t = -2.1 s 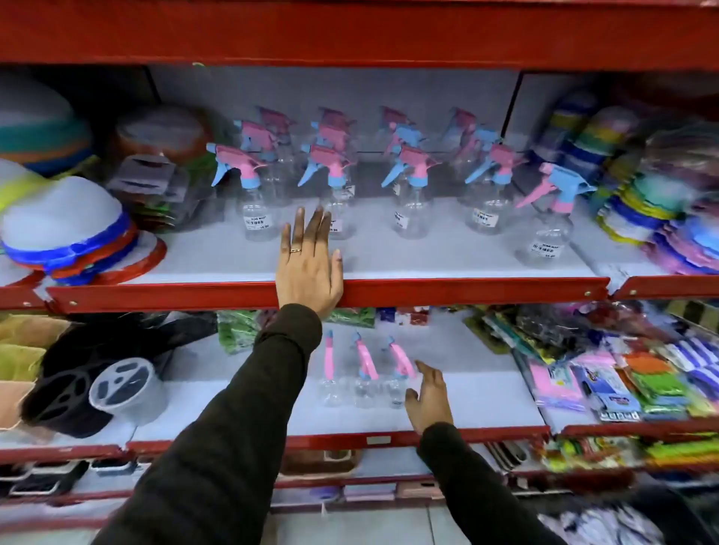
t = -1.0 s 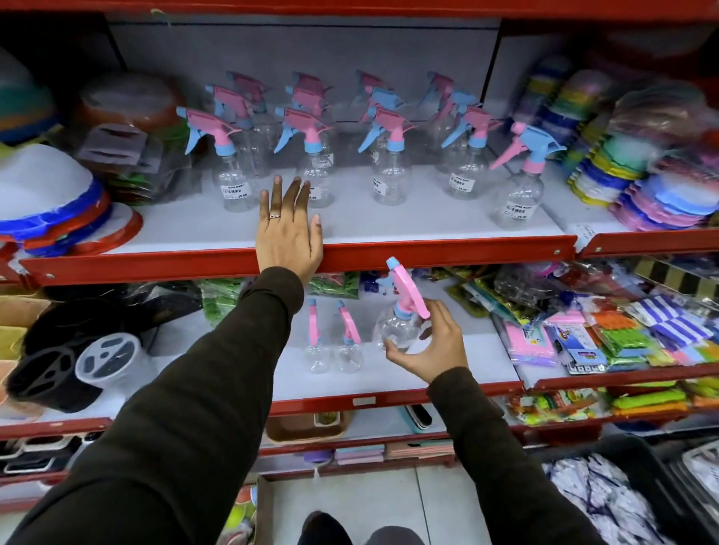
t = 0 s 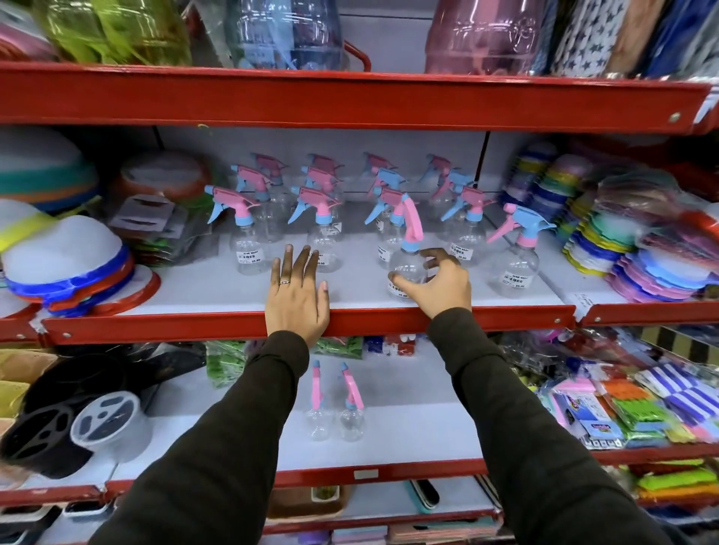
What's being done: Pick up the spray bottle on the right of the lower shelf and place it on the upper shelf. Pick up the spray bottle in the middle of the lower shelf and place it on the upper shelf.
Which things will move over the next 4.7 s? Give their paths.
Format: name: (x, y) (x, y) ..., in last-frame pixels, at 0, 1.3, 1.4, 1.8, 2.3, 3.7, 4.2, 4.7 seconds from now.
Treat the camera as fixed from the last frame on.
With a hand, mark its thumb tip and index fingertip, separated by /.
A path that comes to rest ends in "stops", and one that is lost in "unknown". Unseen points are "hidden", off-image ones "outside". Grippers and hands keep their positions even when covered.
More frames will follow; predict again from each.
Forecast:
clear spray bottle with pink head: (352, 409) (352, 409) (352, 409) (352, 409) (352, 409) (323, 268) (318, 258) (321, 259)
left hand: (321, 282)/(311, 253) (322, 284)/(312, 254) (321, 282)/(311, 252) (321, 287)/(309, 259) (260, 282)/(247, 252) (209, 288)/(200, 264) stops
right hand: (392, 272)/(420, 256) (390, 271)/(414, 248) (389, 268)/(414, 245) (393, 289)/(408, 270) (352, 422)/(367, 389) (295, 295)/(326, 264) (296, 278)/(328, 250) (299, 275)/(330, 253)

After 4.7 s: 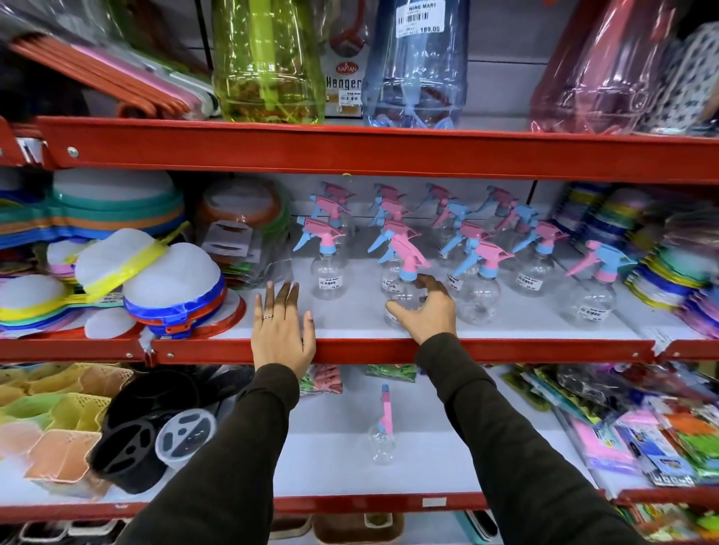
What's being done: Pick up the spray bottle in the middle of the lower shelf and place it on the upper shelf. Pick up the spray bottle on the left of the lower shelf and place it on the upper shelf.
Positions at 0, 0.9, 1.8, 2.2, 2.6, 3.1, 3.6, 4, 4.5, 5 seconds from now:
clear spray bottle with pink head: (383, 432) (383, 432) (383, 432) (384, 430) (367, 415) (362, 424) (333, 298) (328, 284) stops
left hand: (308, 312)/(292, 289) (308, 312)/(293, 289) (306, 312)/(293, 285) (306, 311)/(293, 284) (306, 313)/(292, 288) (307, 320)/(293, 292) (282, 320)/(270, 293) (281, 318)/(270, 296) stops
right hand: (389, 303)/(414, 283) (394, 305)/(418, 278) (369, 437)/(394, 402) (363, 448)/(381, 426) (343, 441)/(369, 414) (340, 456)/(365, 414) (310, 326)/(338, 292) (309, 311)/(335, 285) (304, 307)/(342, 287) (314, 312)/(346, 280)

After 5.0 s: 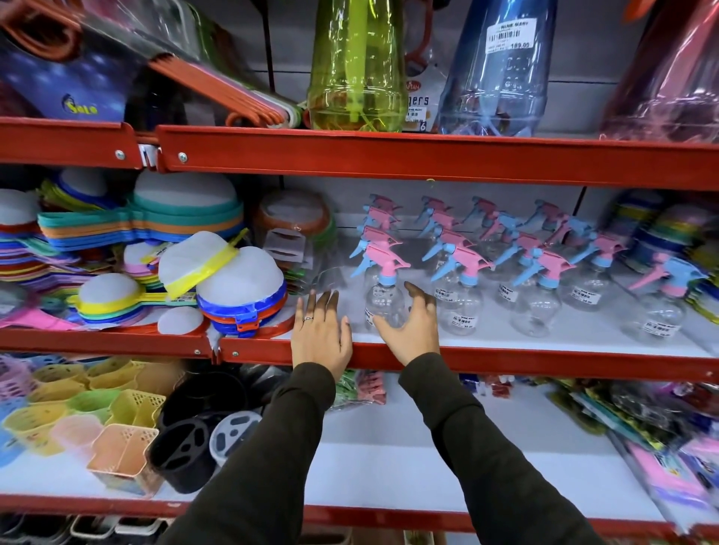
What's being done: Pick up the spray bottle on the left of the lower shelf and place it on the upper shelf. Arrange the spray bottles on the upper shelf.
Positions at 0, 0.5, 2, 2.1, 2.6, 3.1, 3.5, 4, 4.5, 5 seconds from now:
clear spray bottle with blue head: (663, 302) (663, 302) (663, 302) (663, 302) (663, 302) (663, 302) (663, 302) (663, 302) (663, 302) (640, 303)
left hand: (343, 318)/(331, 298) (369, 306)/(367, 310) (456, 310)/(443, 307) (457, 309)/(445, 311) (483, 324)/(481, 303) (554, 315)/(526, 297) (554, 320)/(533, 312) (574, 328)/(556, 302) (661, 325)/(635, 308) (647, 321)/(619, 309)
right hand: (376, 317)/(406, 286) (397, 322)/(401, 296) (476, 322)/(479, 299) (475, 322)/(479, 299) (524, 325)/(520, 304) (553, 319)/(557, 297) (559, 324)/(561, 303) (608, 332)/(605, 309) (690, 333)/(698, 310) (671, 331)/(663, 309)

